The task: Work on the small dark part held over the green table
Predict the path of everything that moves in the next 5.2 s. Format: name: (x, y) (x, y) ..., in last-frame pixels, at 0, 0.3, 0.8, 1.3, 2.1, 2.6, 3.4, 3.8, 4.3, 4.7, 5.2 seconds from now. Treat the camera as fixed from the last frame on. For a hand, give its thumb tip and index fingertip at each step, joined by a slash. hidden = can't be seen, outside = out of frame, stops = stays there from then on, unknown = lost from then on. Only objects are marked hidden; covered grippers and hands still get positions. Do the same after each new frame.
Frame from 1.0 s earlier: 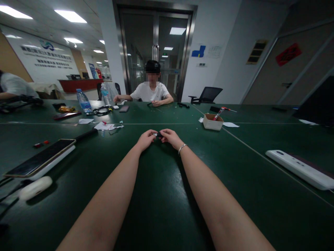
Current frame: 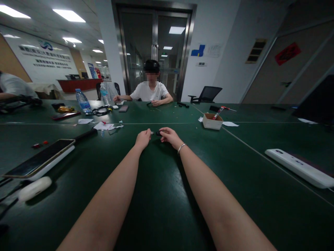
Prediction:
left hand: (149, 129)/(150, 139) (152, 130)/(152, 140) (151, 129)/(152, 140) (152, 130)/(152, 140) (154, 131)/(153, 140) (155, 131)/(154, 139) (155, 131)/(154, 140) (155, 133)/(155, 134) stops

